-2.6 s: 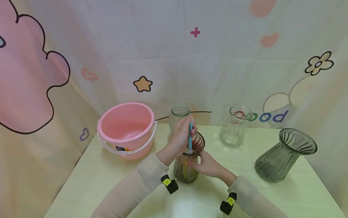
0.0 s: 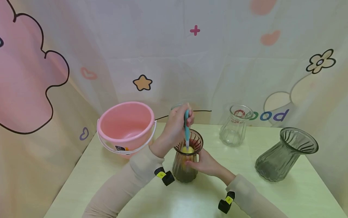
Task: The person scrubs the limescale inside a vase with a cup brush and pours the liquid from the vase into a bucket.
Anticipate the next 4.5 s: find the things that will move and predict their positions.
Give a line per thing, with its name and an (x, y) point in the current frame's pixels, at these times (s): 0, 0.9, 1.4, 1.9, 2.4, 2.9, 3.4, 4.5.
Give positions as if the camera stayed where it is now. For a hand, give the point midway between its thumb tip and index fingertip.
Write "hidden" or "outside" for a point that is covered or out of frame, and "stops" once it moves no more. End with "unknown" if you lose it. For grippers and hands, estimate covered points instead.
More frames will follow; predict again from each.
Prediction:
yellow sponge cup brush with blue handle: (188, 142) (188, 147) (190, 150) (188, 144) (186, 139) (188, 150) (188, 150) (186, 139)
left hand: (189, 111) (190, 117) (194, 122) (191, 114) (186, 106) (190, 123) (191, 123) (185, 107)

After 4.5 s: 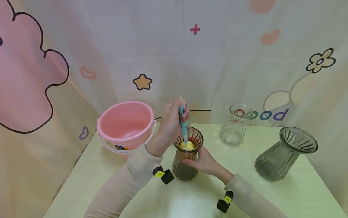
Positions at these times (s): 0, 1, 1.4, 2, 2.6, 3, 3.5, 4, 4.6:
yellow sponge cup brush with blue handle: (185, 138) (189, 144) (186, 132) (177, 104) (147, 116) (147, 152) (142, 179) (151, 167) hidden
left hand: (185, 107) (191, 115) (187, 98) (165, 55) (155, 66) (171, 110) (173, 129) (166, 137) (165, 138)

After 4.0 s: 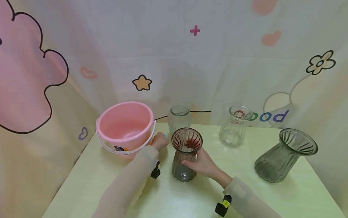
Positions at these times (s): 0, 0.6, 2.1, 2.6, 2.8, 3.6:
pink and grey ribbed glass vase: (185, 156) (186, 156) (185, 152) (179, 132) (178, 125) hidden
left hand: (166, 138) (165, 138) (119, 119) (103, 120) (103, 123) unknown
right hand: (184, 148) (184, 148) (181, 141) (171, 124) (165, 120) unknown

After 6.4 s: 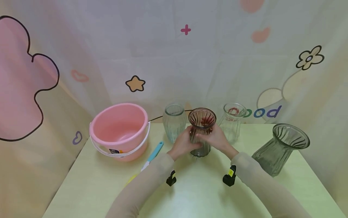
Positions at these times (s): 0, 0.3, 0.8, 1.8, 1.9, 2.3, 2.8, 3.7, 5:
pink and grey ribbed glass vase: (201, 133) (204, 128) (203, 124) stops
clear flared glass vase: (231, 124) (231, 124) (231, 124) (231, 124) (230, 124) (230, 123) (229, 132) (217, 152) (183, 159)
left hand: (198, 132) (199, 127) (199, 123) (203, 147) (207, 148) (214, 148) (215, 145) (213, 148) (181, 156)
right hand: (199, 126) (202, 121) (202, 116) (232, 120) (231, 118) (230, 115) (228, 123) (214, 142) (184, 149)

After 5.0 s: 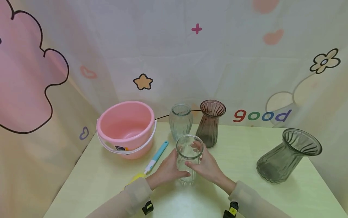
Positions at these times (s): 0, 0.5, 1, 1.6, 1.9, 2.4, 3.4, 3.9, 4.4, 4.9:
yellow sponge cup brush with blue handle: (147, 170) (147, 170) (148, 169) (151, 157) (146, 153) (155, 134) (188, 138) (189, 152) (189, 148) (188, 134)
left hand: (186, 157) (168, 146) (166, 141) (172, 142) (171, 135) (164, 100) (188, 103) (190, 122) (189, 116) (187, 98)

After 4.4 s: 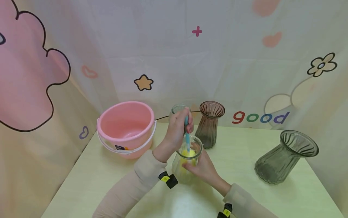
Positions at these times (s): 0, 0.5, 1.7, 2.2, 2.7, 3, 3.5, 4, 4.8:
yellow sponge cup brush with blue handle: (188, 147) (188, 133) (188, 152) (188, 148) (188, 136) (190, 147) (190, 152) (189, 153) (189, 141)
left hand: (189, 116) (187, 99) (190, 123) (191, 116) (186, 103) (188, 113) (189, 121) (188, 120) (185, 107)

